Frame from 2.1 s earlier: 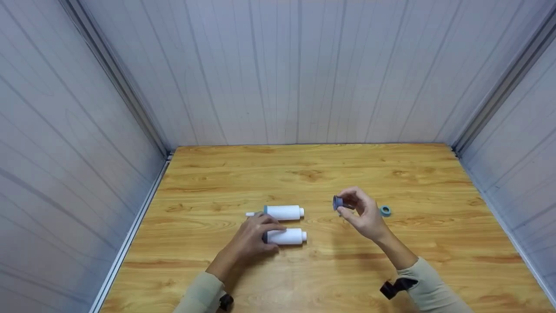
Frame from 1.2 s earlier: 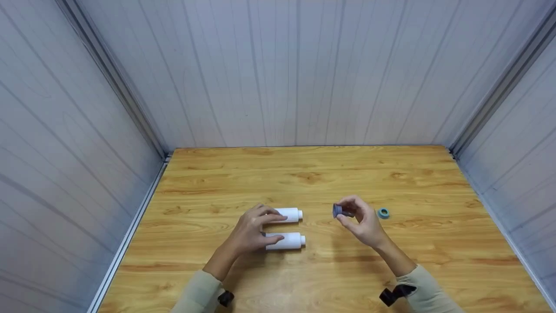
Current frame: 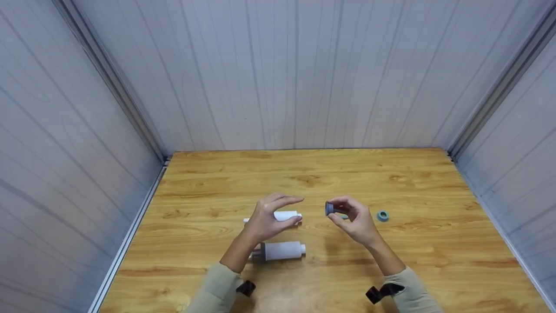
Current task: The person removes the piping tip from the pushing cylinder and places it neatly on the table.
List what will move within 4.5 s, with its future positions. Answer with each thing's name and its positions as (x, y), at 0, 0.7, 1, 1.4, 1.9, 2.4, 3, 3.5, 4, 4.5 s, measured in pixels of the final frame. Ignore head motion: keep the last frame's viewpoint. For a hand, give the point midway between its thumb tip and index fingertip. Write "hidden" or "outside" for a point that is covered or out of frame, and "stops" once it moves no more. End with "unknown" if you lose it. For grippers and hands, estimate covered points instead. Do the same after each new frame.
gray-purple piping tip: (339, 210) (331, 210) (330, 210) stops
gray-purple screw ring cap: (329, 209) (321, 209) (321, 209) (320, 209) (318, 207) (317, 206) (317, 208) stops
left hand: (299, 207) (311, 207) (315, 207) stops

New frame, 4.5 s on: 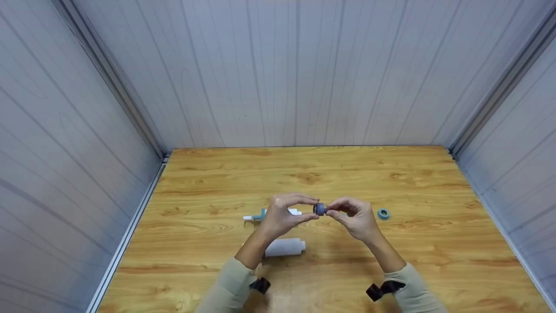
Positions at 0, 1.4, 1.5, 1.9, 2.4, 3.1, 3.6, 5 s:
gray-purple piping tip: (327, 209) (331, 211) (330, 211) (327, 210) (326, 209) (322, 206) (328, 204) (352, 211)
gray-purple screw ring cap: (320, 209) (324, 209) (324, 210) (324, 209) (325, 208) (336, 207) (351, 205) (392, 212)
left hand: (315, 208) (319, 209) (319, 209) (317, 209) (316, 210) (313, 207) (319, 203) (343, 210)
right hand: (326, 210) (322, 209) (322, 209) (322, 208) (324, 208) (334, 207) (349, 204) (389, 212)

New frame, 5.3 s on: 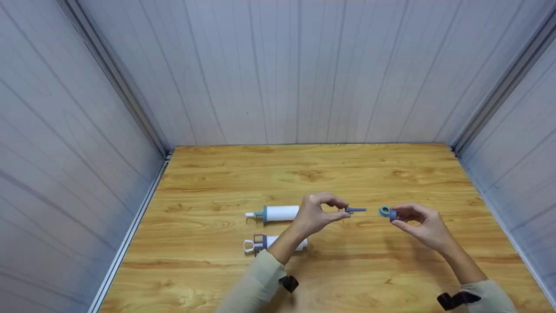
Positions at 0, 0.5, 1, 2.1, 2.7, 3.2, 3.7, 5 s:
gray-purple piping tip: (355, 210) (357, 216) (357, 223) (351, 236) stops
gray-purple screw ring cap: (393, 215) (396, 222) (396, 226) (394, 238) stops
left hand: (347, 209) (349, 216) (349, 223) (344, 235) (344, 237) (344, 238) (344, 237) (324, 216)
right hand: (390, 215) (393, 221) (393, 225) (390, 237) (390, 238) (390, 238) (391, 237) (397, 219)

